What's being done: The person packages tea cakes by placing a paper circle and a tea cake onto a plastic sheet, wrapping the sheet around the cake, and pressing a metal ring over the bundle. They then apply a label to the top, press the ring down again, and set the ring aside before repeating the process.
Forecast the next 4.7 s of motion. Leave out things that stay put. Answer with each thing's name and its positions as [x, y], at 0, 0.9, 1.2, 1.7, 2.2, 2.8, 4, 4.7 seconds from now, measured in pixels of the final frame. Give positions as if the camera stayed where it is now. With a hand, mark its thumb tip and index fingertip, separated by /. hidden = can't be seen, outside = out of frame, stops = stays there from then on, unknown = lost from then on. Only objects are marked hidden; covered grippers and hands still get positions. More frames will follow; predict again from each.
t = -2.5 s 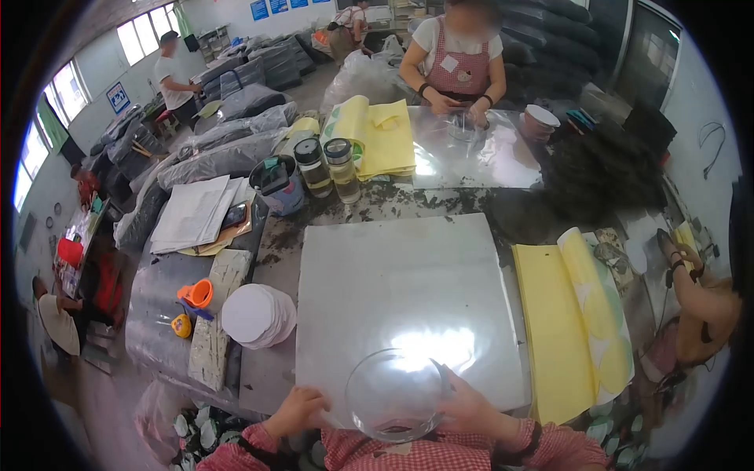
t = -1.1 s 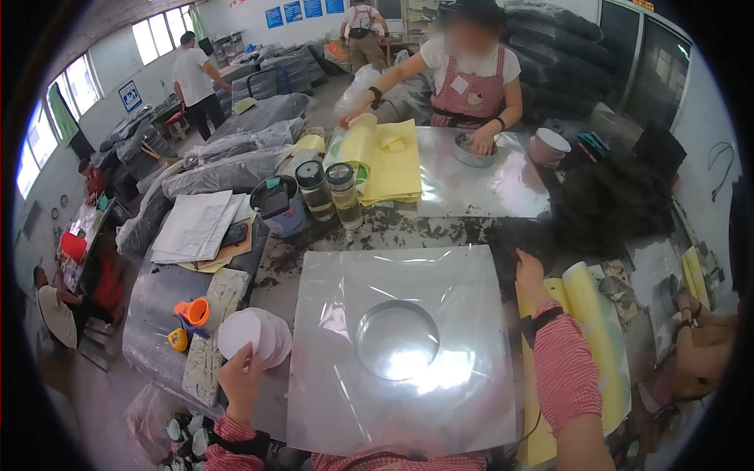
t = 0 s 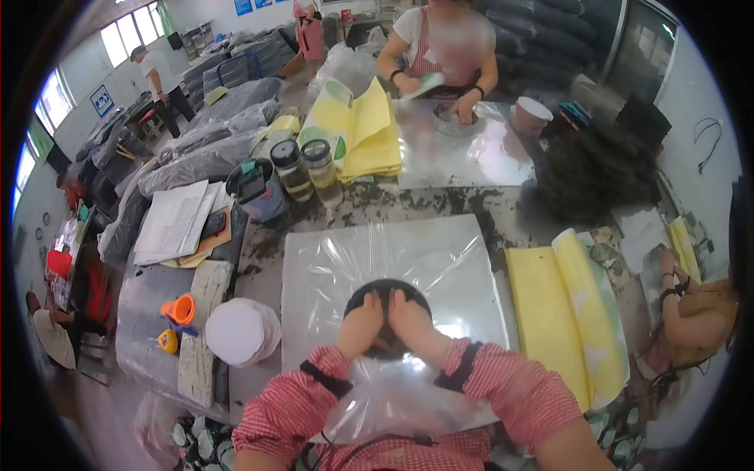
clear plastic sheet: [391, 324] [392, 320] [392, 310] [401, 304] [396, 314] [410, 326] [410, 326] [400, 329]
dark round tea cake: [388, 316] [391, 322] [391, 322] [391, 322] [391, 322] [391, 322] [391, 322] [398, 329]
round green label: hidden hidden hidden hidden hidden [619, 366] [645, 389] [404, 321]
left hand: [380, 341]/[371, 292] [392, 373]/[380, 335] [394, 343]/[381, 321] [393, 316]/[391, 308] [402, 334]/[402, 307] [410, 339]/[406, 314] [408, 340]/[407, 312] [421, 344]/[418, 317]
right hand: [397, 313]/[396, 291] [417, 378]/[447, 313] [406, 312]/[418, 273] [410, 292]/[429, 263] [401, 331]/[395, 318] [528, 354]/[540, 358] [652, 409]/[651, 411] [409, 357]/[416, 312]

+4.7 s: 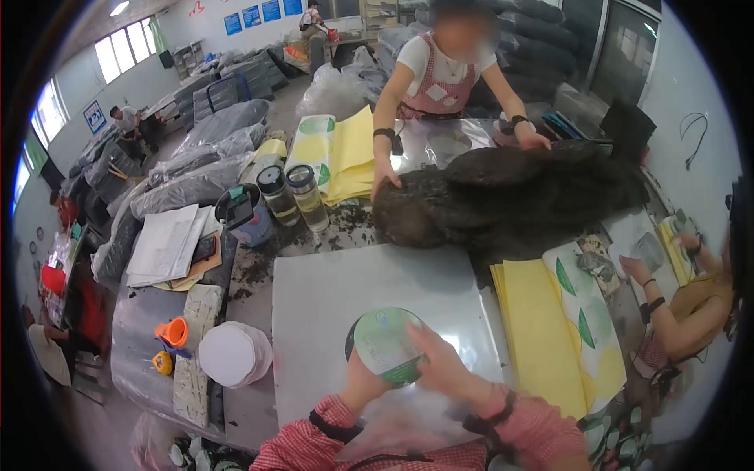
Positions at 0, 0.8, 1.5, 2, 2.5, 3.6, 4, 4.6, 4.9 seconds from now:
metal ring mold: [386, 346] [438, 359] [334, 410] [334, 410] [332, 465] [378, 351] stops
clear plastic sheet: [386, 349] [373, 361] [310, 470] hidden hidden hidden hidden hidden hidden
dark round tea cake: [386, 349] [384, 353] [316, 469] hidden hidden hidden hidden hidden hidden
dark round tea cake: hidden hidden hidden hidden hidden [523, 215] [496, 259] [375, 343] [379, 345]
white paper circle: [229, 354] [229, 354] [229, 354] [229, 354] [229, 354] [227, 353] [379, 337] hidden hidden
round green label: [388, 341] [355, 370] hidden hidden hidden hidden hidden hidden hidden
left hand: [408, 363]/[404, 337] [397, 407]/[384, 371] [307, 464]/[304, 457] outside/[260, 469] [297, 420]/[298, 418] [247, 380]/[238, 372] [378, 382]/[384, 369] [369, 372]/[362, 319] [370, 355]/[367, 320]
right hand: [397, 376]/[401, 332] [399, 348]/[404, 321] outside [357, 430]/[358, 401] outside/[367, 454] [547, 191]/[548, 176] [521, 284]/[521, 265] [387, 354]/[384, 316] [387, 340]/[388, 325]

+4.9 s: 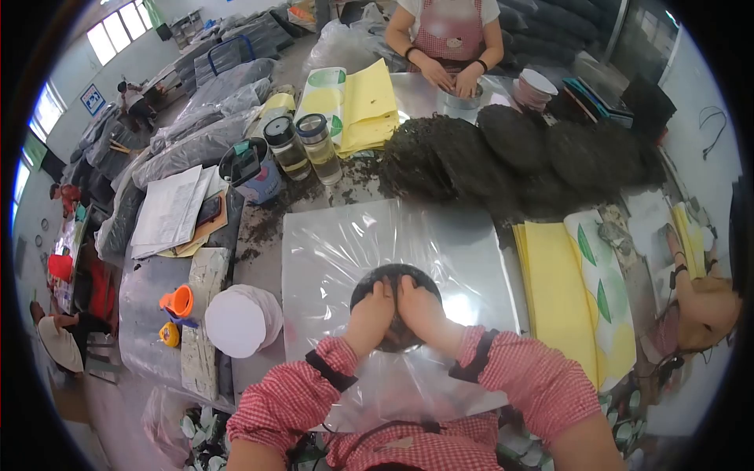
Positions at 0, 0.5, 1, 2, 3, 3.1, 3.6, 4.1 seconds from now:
dark round tea cake: [396, 306] [396, 309] [398, 319] [398, 319] [398, 319] [398, 319] [398, 319] [393, 322]
round green label: hidden hidden hidden hidden [615, 298] [611, 297] [623, 298] [392, 319]
left hand: [387, 317]/[384, 280] [367, 458]/[368, 448] [418, 346]/[395, 332] [381, 320]/[354, 289] [420, 338]/[401, 299] [420, 337]/[402, 299] [421, 338]/[405, 299] [418, 349]/[411, 313]
right hand: [405, 301]/[406, 285] [404, 321]/[409, 291] [547, 306]/[545, 293] [397, 329]/[390, 322] [602, 312]/[610, 307] [597, 311]/[602, 309] [636, 312]/[635, 313] [403, 363]/[411, 310]

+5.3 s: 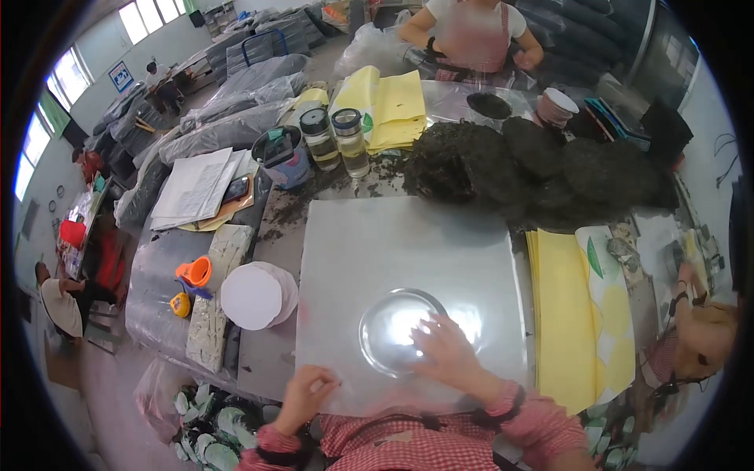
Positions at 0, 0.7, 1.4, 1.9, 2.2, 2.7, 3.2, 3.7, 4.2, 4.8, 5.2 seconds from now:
metal ring mold: [404, 332] [397, 327] [420, 297] stops
clear plastic sheet: [408, 304] [412, 308] [415, 300] [415, 300] [415, 300] [415, 300] [411, 301] [414, 290] [414, 288] [425, 284] [421, 293]
dark round tea cake: [534, 147] [534, 147] [530, 144] [416, 290] [413, 292] [421, 294] stops
left hand: [337, 384]/[330, 382] [328, 397]/[324, 391] [266, 312]/[265, 300] [392, 349]/[393, 338] [405, 306]/[400, 260] [402, 309]/[396, 274] [338, 322]/[321, 298] [424, 323]/[412, 315] [417, 318]/[408, 301] [435, 315]/[422, 286] [424, 324]/[428, 277]
right hand: [412, 363]/[413, 333] [413, 382]/[413, 369] [545, 173]/[542, 147] [451, 329]/[437, 313] [423, 311]/[423, 263] [425, 313]/[422, 283] [480, 327]/[496, 302] [512, 322]/[504, 322] [449, 329]/[475, 291] [453, 238]/[439, 241] [410, 305]/[403, 286]

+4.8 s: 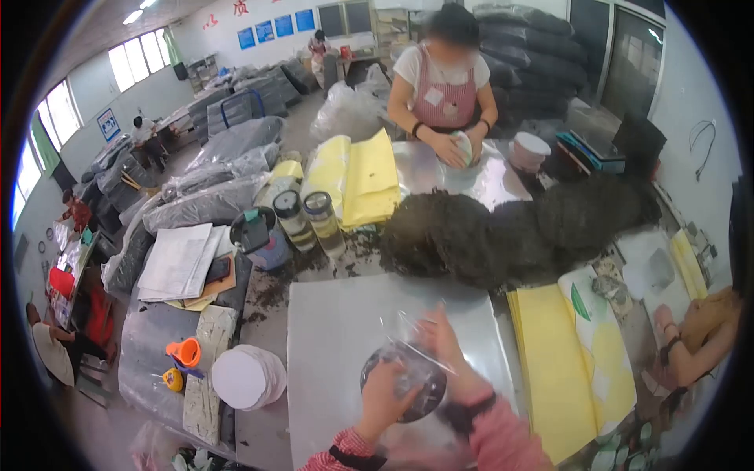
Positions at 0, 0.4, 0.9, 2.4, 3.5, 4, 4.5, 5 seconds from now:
metal ring mold: [403, 382] [403, 382] [403, 382] [439, 407] [387, 394] [399, 376] stops
clear plastic sheet: [408, 363] [404, 372] [407, 378] [395, 385] hidden hidden hidden hidden
dark round tea cake: hidden hidden hidden hidden hidden hidden [510, 248] [395, 377]
white paper circle: [240, 377] [240, 377] [240, 377] [240, 377] [240, 377] [240, 375] [398, 373] hidden
round green label: [588, 297] [588, 297] [584, 294] [395, 387] hidden hidden hidden hidden
left hand: [420, 391]/[404, 367] [410, 400]/[408, 360] [407, 382]/[406, 359] [403, 424]/[398, 401] outside/[337, 470] [258, 397]/[251, 384] [395, 409]/[402, 393] [389, 396]/[373, 350]
right hand: [431, 315]/[419, 318] [395, 383]/[386, 366] [572, 312]/[578, 303] [417, 373]/[422, 346] [404, 440]/[413, 421] [468, 415]/[463, 393] [517, 273]/[522, 245] [408, 407]/[405, 354]

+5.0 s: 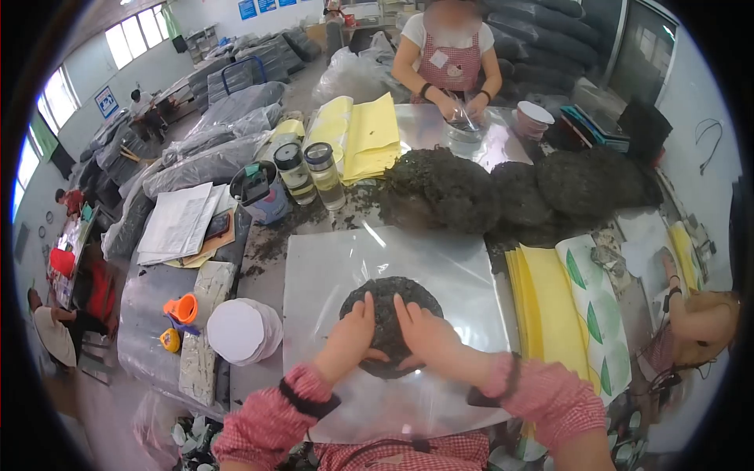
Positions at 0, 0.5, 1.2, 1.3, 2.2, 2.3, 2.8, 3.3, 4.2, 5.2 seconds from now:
clear plastic sheet: [394, 330] [394, 330] [394, 330] [394, 330] [394, 330] [394, 330] [393, 334] [397, 325] [398, 331] [403, 341]
dark round tea cake: [391, 326] [390, 326] [528, 303] [529, 311] [395, 327] [395, 328] [396, 327] [398, 338] stops
loose dark tea scrap: hidden hidden [397, 268] [427, 204] hidden hidden hidden hidden hidden hidden
left hand: [385, 347]/[370, 298] [379, 345]/[370, 301] [349, 257]/[352, 252] [395, 198]/[394, 195] [383, 355]/[382, 298] [382, 348]/[383, 299] [311, 366]/[312, 351] [407, 369]/[392, 351] [406, 347]/[394, 325] [399, 361]/[398, 323]
right hand: [403, 360]/[402, 302] [399, 356]/[398, 301] [551, 334]/[545, 325] [559, 339]/[552, 326] [403, 347]/[402, 303] [399, 342]/[404, 300] [405, 352]/[405, 308] [567, 317]/[575, 299] [410, 288]/[428, 260] [596, 389]/[605, 382]

